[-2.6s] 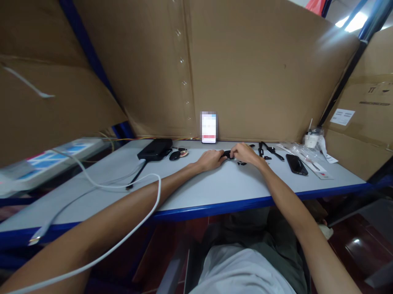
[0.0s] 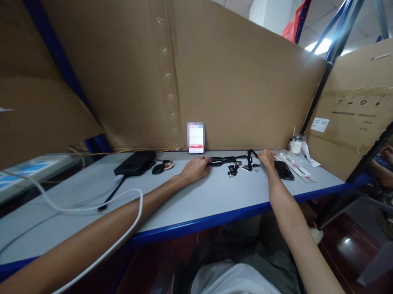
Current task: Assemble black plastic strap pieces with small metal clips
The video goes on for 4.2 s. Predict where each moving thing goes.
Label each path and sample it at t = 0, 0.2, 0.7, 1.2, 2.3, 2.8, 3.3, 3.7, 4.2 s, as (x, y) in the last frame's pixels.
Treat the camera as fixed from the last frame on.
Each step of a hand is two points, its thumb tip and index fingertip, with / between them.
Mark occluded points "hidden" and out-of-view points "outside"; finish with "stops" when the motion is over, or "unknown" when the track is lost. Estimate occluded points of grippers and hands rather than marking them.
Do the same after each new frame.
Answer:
black plastic strap: (258, 156) (257, 156) (258, 154) (259, 152) (220, 165) (213, 155) (214, 155) (219, 160) (217, 163)
left hand: (208, 167)/(210, 164) (204, 167)/(204, 166) (202, 167)/(199, 166) (208, 167)/(207, 164) (222, 166)/(211, 174) (213, 154)/(208, 164) (214, 154)/(209, 165) (218, 160)/(211, 169) (212, 165)/(212, 171)

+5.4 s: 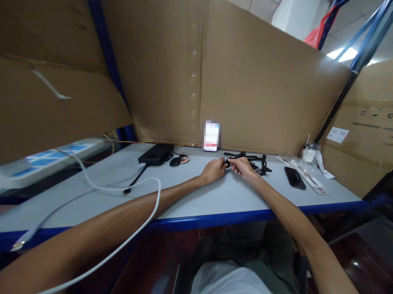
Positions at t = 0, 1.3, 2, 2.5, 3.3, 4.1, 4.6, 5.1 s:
right hand: (228, 159)/(231, 165) (235, 163)/(230, 163) (237, 162)/(229, 162) (233, 163)/(231, 161) (236, 162)/(228, 162) (233, 163)/(230, 161) stops

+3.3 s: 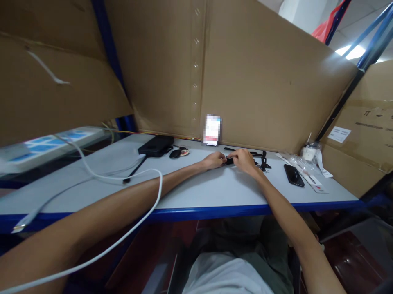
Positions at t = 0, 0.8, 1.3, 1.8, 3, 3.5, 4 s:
right hand: (235, 157)/(227, 157) (233, 158)/(230, 156) (234, 159)/(232, 156) (232, 159)/(227, 158) (242, 150)/(242, 149) (252, 160)/(254, 159) (265, 153)/(262, 153)

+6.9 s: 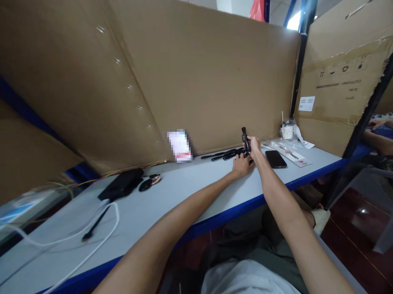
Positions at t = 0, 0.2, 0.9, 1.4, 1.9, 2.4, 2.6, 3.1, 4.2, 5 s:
black plastic strap: (246, 141) (245, 141) (246, 140) (247, 138) (247, 139) (242, 139) (232, 138) (212, 155) (203, 159) (215, 154)
left hand: (254, 162)/(251, 158) (253, 161)/(249, 157) (251, 159)/(248, 160) (240, 148)/(241, 153) (233, 146)/(235, 150) (229, 142)/(226, 148) (208, 155)/(203, 165) (209, 164)/(209, 169) (210, 164)/(211, 171) (200, 158)/(205, 168)

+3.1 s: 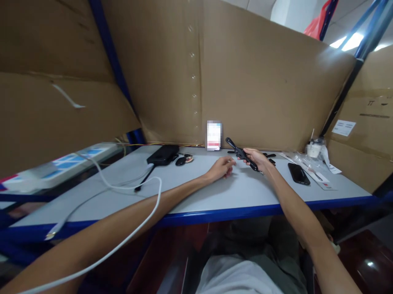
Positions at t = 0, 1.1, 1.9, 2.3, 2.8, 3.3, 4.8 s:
black plastic strap: (241, 154) (235, 155) (244, 153) (240, 157) (236, 157) (234, 161) (233, 158)
left hand: (237, 161)/(235, 166) (240, 161)/(239, 168) (233, 153)/(233, 163) (242, 160)/(241, 164) (236, 159)/(231, 166) (232, 161)/(227, 169) (232, 157)/(230, 162)
right hand: (243, 150)/(241, 152) (237, 158)/(235, 154) (242, 152)/(241, 149) (239, 158)/(241, 152) (241, 150)/(241, 149) (263, 140)/(268, 148) (244, 156)/(250, 158)

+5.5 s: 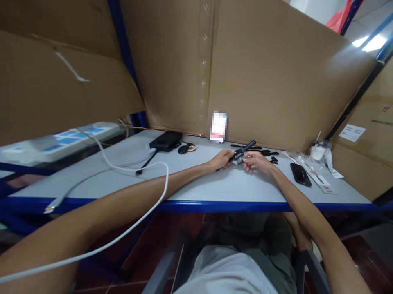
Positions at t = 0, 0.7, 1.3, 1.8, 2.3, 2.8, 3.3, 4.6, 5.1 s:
right hand: (242, 161)/(246, 160) (243, 161)/(242, 162) (243, 160)/(243, 161) (243, 158)/(244, 159) (257, 150)/(258, 156) (264, 158)/(267, 161) (256, 162)/(258, 162) unknown

